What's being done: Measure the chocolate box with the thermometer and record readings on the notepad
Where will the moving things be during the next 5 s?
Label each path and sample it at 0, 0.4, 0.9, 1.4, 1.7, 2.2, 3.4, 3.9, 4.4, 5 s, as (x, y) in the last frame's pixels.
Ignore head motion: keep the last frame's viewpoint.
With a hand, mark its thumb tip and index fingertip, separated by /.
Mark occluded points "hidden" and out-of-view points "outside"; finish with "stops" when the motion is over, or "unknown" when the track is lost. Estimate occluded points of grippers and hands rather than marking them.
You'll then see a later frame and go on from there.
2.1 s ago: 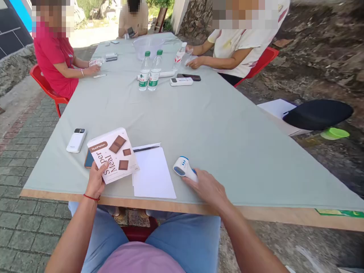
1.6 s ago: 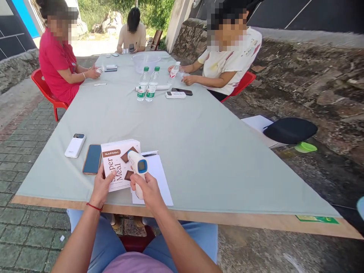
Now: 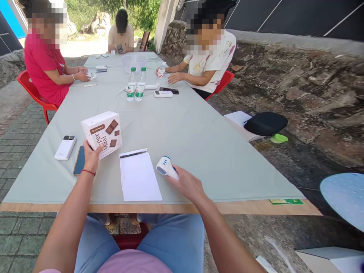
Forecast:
white chocolate box: (102, 134) (113, 128) (116, 135) stops
white and blue infrared thermometer: (168, 168) (171, 167) (178, 174) stops
black pen: (133, 154) (133, 154) (126, 155) (125, 157) (128, 175) (127, 177) (128, 175) stops
left hand: (103, 145)/(92, 139) (113, 136)/(104, 130) (130, 202)/(127, 187) (133, 201)/(131, 189) (135, 197)/(131, 186) stops
right hand: (169, 176)/(168, 170) (172, 171)/(169, 161) (142, 159)/(138, 155) (142, 165)/(142, 165) (137, 175)/(136, 175) (132, 181)/(132, 182) stops

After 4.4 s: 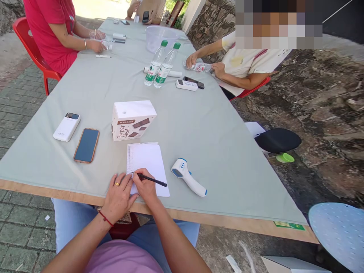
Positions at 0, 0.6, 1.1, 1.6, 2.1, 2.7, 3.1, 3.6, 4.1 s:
white chocolate box: (134, 120) (134, 120) (134, 120) (134, 120) (134, 120) (134, 120) (134, 120) (130, 120) (117, 153)
white and blue infrared thermometer: (188, 176) (188, 176) (188, 176) (188, 176) (188, 176) (188, 176) (188, 176) (186, 168) (135, 169)
black pen: (151, 179) (151, 180) (152, 179) (152, 179) (153, 179) (159, 189) (151, 153) (156, 150) (156, 150)
left hand: (136, 193)/(136, 179) (136, 193)/(135, 179) (136, 193)/(135, 179) (136, 193)/(135, 179) (136, 193)/(135, 179) (136, 194)/(136, 181) (119, 149)/(108, 138) (121, 131)/(110, 121) (106, 160)/(100, 152)
right hand: (135, 174)/(135, 175) (135, 174)/(135, 176) (137, 174)/(136, 175) (136, 174)/(135, 175) (137, 174)/(137, 175) (149, 170)/(146, 166) (156, 158)/(160, 147) (181, 174)/(182, 171) (129, 179)/(127, 181)

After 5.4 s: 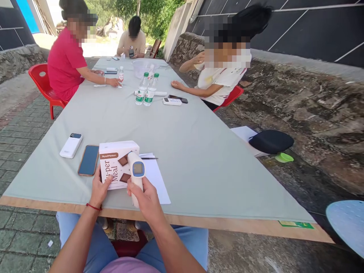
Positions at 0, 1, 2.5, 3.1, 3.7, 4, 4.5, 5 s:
white chocolate box: (118, 163) hidden (133, 131) stops
white and blue infrared thermometer: (136, 171) (192, 181) (180, 178) stops
black pen: (149, 158) (149, 158) (161, 155) (154, 179) stops
right hand: (129, 182)/(129, 186) (178, 191)/(170, 193) (150, 165)/(150, 166) (139, 178)/(139, 179) stops

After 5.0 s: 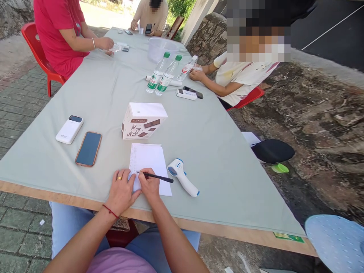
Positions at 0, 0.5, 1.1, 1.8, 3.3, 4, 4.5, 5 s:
white chocolate box: (144, 121) (144, 121) (144, 121) (144, 121) (130, 163) (131, 164) (130, 134) (139, 113)
white and blue infrared thermometer: (182, 177) (182, 177) (182, 177) (174, 168) (147, 177) (193, 184) (215, 188) (176, 173)
black pen: (156, 177) (155, 176) (163, 186) (186, 160) stops
left hand: (138, 189)/(136, 176) (139, 189)/(136, 176) (139, 189)/(136, 176) (124, 148)/(114, 138) (121, 169)/(113, 158) (121, 170)/(115, 159) (118, 148)/(108, 136) (127, 125)/(117, 116)
right hand: (141, 173)/(140, 174) (141, 173)/(140, 174) (151, 169)/(149, 167) (172, 172)/(179, 166) (138, 181)/(137, 186) (165, 187)/(159, 193) (189, 193)/(179, 186) (173, 182)/(174, 171)

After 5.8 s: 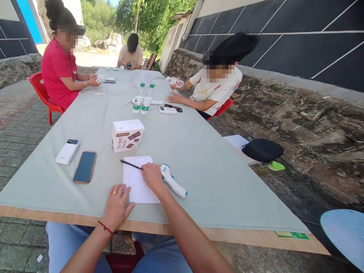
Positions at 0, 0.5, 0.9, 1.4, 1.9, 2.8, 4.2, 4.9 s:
black pen: (133, 165) (170, 200) (167, 199) (138, 183) (135, 184) (138, 184) (142, 185) (145, 186)
left hand: (133, 202)/(132, 190) (133, 203)/(131, 186) (133, 203)/(132, 198) (135, 203)/(135, 195) stops
right hand: (143, 169)/(142, 170) (157, 195)/(158, 196) (153, 192)/(154, 192) (133, 186)/(132, 185) (133, 187)/(132, 188) (133, 187)/(133, 188) stops

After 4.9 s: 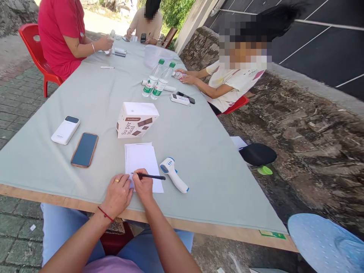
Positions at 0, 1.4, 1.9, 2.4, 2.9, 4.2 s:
white chocolate box: (137, 120) (134, 118) (123, 116) (128, 164) (127, 165) (125, 162)
white and blue infrared thermometer: (173, 174) (170, 175) (183, 194) (149, 180) (142, 178) (165, 192)
black pen: (149, 176) (135, 145) (135, 145) hidden hidden hidden
left hand: (130, 187)/(134, 182) (125, 138)/(111, 126) (119, 128)/(108, 118) (117, 169)/(112, 159) (117, 174)/(112, 160) (117, 173)/(111, 159)
right hand: (135, 173)/(134, 175) (167, 181)/(164, 176) (176, 204)/(164, 202) (143, 186)/(137, 191) (136, 182)/(133, 190) (152, 210)/(141, 195)

